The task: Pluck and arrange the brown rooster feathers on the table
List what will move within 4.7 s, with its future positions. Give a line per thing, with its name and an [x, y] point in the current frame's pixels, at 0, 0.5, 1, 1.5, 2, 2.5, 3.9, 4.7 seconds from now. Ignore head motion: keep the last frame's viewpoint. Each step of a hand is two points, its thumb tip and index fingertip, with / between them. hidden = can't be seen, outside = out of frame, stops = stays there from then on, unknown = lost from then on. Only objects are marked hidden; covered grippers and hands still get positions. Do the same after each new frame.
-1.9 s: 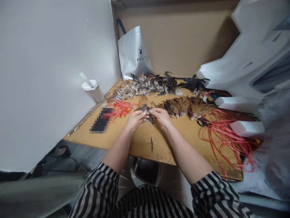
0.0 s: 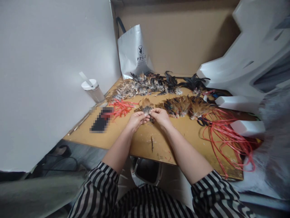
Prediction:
fan-shaped bunch of brown feathers: [146, 107] [146, 107] [146, 107] [144, 106] [146, 106] [147, 108] [133, 103] [142, 106]
left hand: [148, 115]/[148, 115] [149, 115]/[149, 116] [149, 116]/[149, 116] [146, 114]/[146, 112] [148, 115]/[149, 116] [151, 117]/[151, 118] [137, 108]/[138, 109] [146, 113]/[145, 114]

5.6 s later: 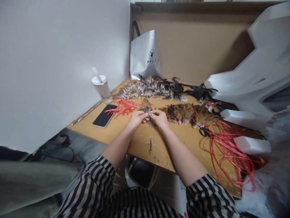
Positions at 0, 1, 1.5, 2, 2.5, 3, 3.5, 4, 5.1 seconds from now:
left hand: [149, 114]/[148, 116] [147, 113]/[147, 114] [148, 114]/[147, 116] [149, 114]/[147, 116] [148, 114]/[149, 115] [149, 115]/[148, 116] [149, 115]/[149, 116] [144, 112]/[144, 111] [144, 111]/[145, 111]

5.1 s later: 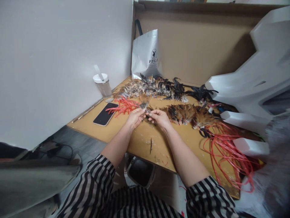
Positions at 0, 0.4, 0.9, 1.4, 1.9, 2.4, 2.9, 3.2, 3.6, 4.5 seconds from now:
fan-shaped bunch of brown feathers: [144, 103] [142, 101] [151, 107] [149, 107] [137, 101] [139, 102] [146, 105] [148, 106] [149, 106] [150, 108]
small dark feather: hidden hidden hidden hidden [150, 118] [145, 145] stops
left hand: [145, 111]/[146, 111] [145, 109]/[145, 109] [150, 113]/[150, 115] [149, 113]/[149, 113] [140, 107]/[139, 107] [142, 108]/[142, 108] [148, 112]/[149, 111] [149, 114]/[150, 113] [150, 115]/[151, 115] [153, 117]/[153, 118]
right hand: [148, 114]/[150, 114] [153, 113]/[155, 113] [156, 114]/[157, 114] [155, 115]/[156, 115] [157, 118]/[155, 119] [149, 117]/[149, 117] [152, 111]/[152, 112] [152, 112]/[152, 113] [151, 112]/[152, 113] [151, 113]/[154, 116]

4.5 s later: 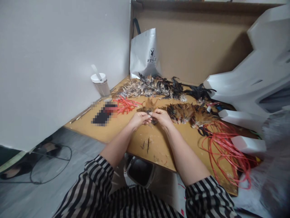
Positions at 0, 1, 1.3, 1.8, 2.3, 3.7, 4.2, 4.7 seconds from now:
fan-shaped bunch of brown feathers: [148, 107] [145, 106] [145, 106] [148, 107] [148, 107] [138, 103] stops
left hand: [151, 116]/[151, 118] [148, 113]/[148, 113] [149, 114]/[149, 114] [151, 116]/[152, 117] [151, 117]/[152, 117] [143, 109]/[143, 110] stops
right hand: [150, 113]/[153, 116] [148, 115]/[148, 112] [149, 113]/[148, 112] [151, 112]/[153, 114] [149, 113]/[152, 116] [157, 117]/[155, 117] [156, 117]/[155, 116] [154, 112]/[154, 114]

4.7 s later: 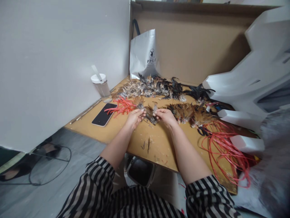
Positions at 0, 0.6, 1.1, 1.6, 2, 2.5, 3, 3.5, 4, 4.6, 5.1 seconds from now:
fan-shaped bunch of brown feathers: [140, 104] [147, 107] [147, 107] [147, 107] [148, 107] [148, 106] [150, 107] [142, 104] [140, 103] [145, 104] [146, 105]
left hand: [144, 110]/[144, 111] [149, 114]/[150, 116] [149, 114]/[150, 116] [150, 115]/[151, 117] [151, 116]/[151, 117] [151, 115]/[151, 117] [151, 115]/[152, 118] [145, 110]/[146, 113] [145, 110]/[145, 112] [148, 111]/[149, 112] [149, 113]/[150, 114]
right hand: [154, 112]/[155, 114] [151, 113]/[153, 114] [151, 113]/[153, 114] [150, 113]/[152, 114] [150, 112]/[152, 113] [150, 112]/[152, 114] [151, 111]/[153, 114] [161, 108]/[161, 109] [158, 115]/[156, 115] [155, 110]/[154, 110] [151, 110]/[151, 111]

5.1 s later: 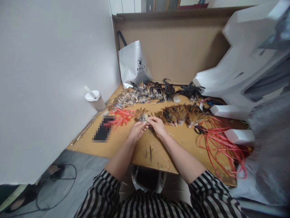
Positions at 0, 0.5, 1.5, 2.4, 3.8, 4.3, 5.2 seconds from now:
fan-shaped bunch of brown feathers: [142, 115] [144, 116] [132, 114] [134, 115] [139, 117] stops
left hand: [146, 122]/[147, 123] [148, 124]/[148, 125] [138, 119]/[138, 118] [139, 122]/[139, 122] [143, 125]/[144, 124] stops
right hand: [148, 120]/[147, 120] [148, 120]/[148, 121] [154, 117]/[154, 117] [153, 126]/[153, 127] [151, 120]/[151, 121] [147, 122]/[146, 122] [147, 121]/[147, 122]

